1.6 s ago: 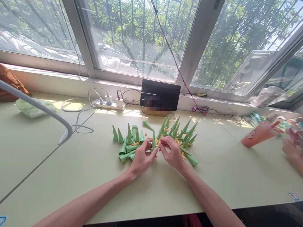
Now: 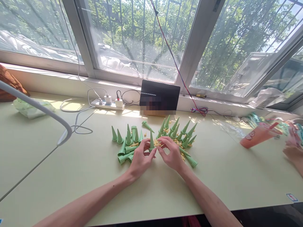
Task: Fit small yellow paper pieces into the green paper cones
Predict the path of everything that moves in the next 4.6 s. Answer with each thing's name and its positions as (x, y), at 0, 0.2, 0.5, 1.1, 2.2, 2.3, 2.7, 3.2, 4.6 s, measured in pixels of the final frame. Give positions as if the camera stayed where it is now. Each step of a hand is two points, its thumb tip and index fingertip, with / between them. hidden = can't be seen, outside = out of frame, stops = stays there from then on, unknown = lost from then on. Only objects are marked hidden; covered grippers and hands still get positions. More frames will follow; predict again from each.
green paper cone: (151, 143) (151, 143) (152, 143) (152, 143) (152, 140) (153, 139) (154, 138) (155, 140) (161, 147)
left hand: (157, 148)/(154, 142) (157, 148)/(154, 142) (157, 149)/(154, 142) (157, 149)/(154, 142) (156, 147)/(153, 141) (155, 146)/(154, 142) (155, 147)/(154, 143) (156, 148)/(155, 143) (158, 152)/(159, 146)
right hand: (159, 147)/(157, 141) (159, 147)/(156, 141) (160, 149)/(156, 142) (160, 148)/(156, 143) (159, 147)/(156, 143) (160, 147)/(157, 141) (160, 146)/(157, 143) (160, 146)/(157, 143) (158, 149)/(158, 149)

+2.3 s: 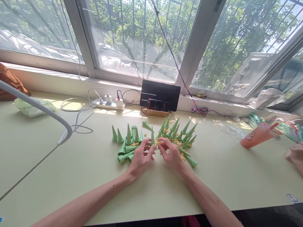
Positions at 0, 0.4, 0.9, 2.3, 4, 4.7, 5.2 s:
green paper cone: (153, 139) (154, 138) (155, 140) (161, 147) (166, 145) (164, 147) (166, 144)
left hand: (155, 146)/(154, 142) (155, 147)/(154, 143) (156, 148)/(155, 143) (158, 152)/(159, 146) (164, 143)/(163, 137) (157, 142)/(159, 140) (158, 147)/(158, 157)
right hand: (160, 147)/(157, 141) (160, 146)/(157, 143) (160, 146)/(157, 143) (158, 149)/(158, 149) (161, 144)/(159, 147) (158, 145)/(159, 147) (162, 143)/(161, 144)

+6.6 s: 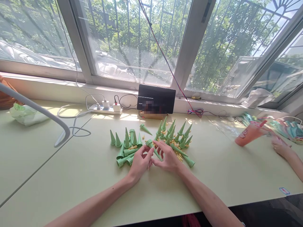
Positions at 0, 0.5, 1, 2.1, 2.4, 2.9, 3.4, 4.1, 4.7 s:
green paper cone: (154, 150) (152, 149) (155, 150) (162, 149) (160, 149) (158, 151) (157, 151) (154, 149) (155, 149)
left hand: (156, 150)/(152, 153) (155, 151)/(150, 154) (154, 153)/(155, 154) (154, 154)/(161, 151) (155, 154)/(158, 150) (152, 151)/(153, 152) (152, 152)/(154, 152) (154, 154)/(157, 154) (155, 156)/(158, 157)
right hand: (153, 160)/(151, 142) (153, 161)/(151, 145) (156, 154)/(156, 151) (157, 150)/(164, 154) (158, 151)/(159, 151) (157, 153)/(157, 151) (155, 155)/(156, 152) (154, 159)/(159, 159) (155, 156)/(162, 157)

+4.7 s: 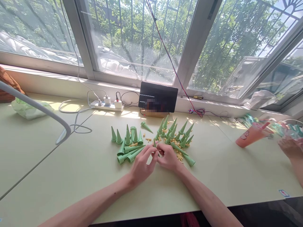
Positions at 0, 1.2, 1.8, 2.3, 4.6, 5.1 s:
green paper cone: (155, 147) (155, 149) (155, 150) (154, 151) (237, 182) (232, 170)
left hand: (156, 154)/(158, 155) (154, 145)/(158, 165) (154, 146)/(157, 160) (156, 148)/(155, 156) (222, 176)/(228, 175) (222, 167)/(221, 170)
right hand: (156, 154)/(162, 155) (151, 158)/(153, 148) (150, 164)/(152, 146) (151, 165)/(151, 144) unknown

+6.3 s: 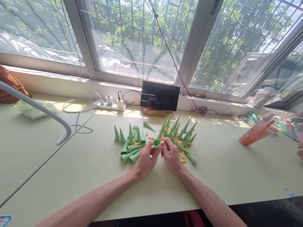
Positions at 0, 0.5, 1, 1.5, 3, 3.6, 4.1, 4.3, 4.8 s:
green paper cone: (157, 145) (158, 144) (159, 144) (161, 144) (165, 141) (163, 143) (160, 144) stops
left hand: (160, 148)/(158, 149) (160, 148)/(156, 150) (161, 148)/(159, 150) (161, 149)/(162, 149) (159, 149)/(161, 148) (158, 147)/(160, 158) (155, 143)/(155, 161) stops
right hand: (162, 143)/(159, 144) (164, 142)/(158, 139) (162, 146)/(157, 139) (159, 147)/(158, 140) (163, 142)/(162, 138) (160, 146)/(160, 135) (158, 149)/(156, 137) (157, 149)/(156, 137) (156, 151)/(156, 137)

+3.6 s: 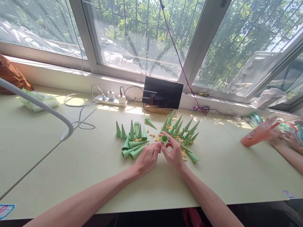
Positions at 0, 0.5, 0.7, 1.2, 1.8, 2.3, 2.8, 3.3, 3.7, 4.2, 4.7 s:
green paper cone: (164, 140) (161, 141) (161, 142) (160, 142) (160, 143) (159, 143) (158, 141) (158, 140) (159, 139) (159, 140) (161, 140)
left hand: (159, 144)/(160, 155) (156, 140)/(155, 158) (156, 140)/(156, 159) (156, 140)/(156, 158) (157, 140)/(157, 155) (158, 140)/(156, 152) (159, 140)/(156, 150) (160, 142)/(156, 148) (160, 142)/(157, 147) (161, 143)/(157, 148) (161, 144)/(159, 148)
right hand: (161, 143)/(161, 132) (159, 146)/(158, 134) (158, 146)/(158, 134) (157, 148)/(157, 135) (159, 148)/(157, 135) (158, 148)/(158, 136) (158, 147)/(158, 138) (160, 148)/(157, 142) (160, 148)/(158, 145) (160, 149)/(159, 145) (160, 150)/(165, 151)

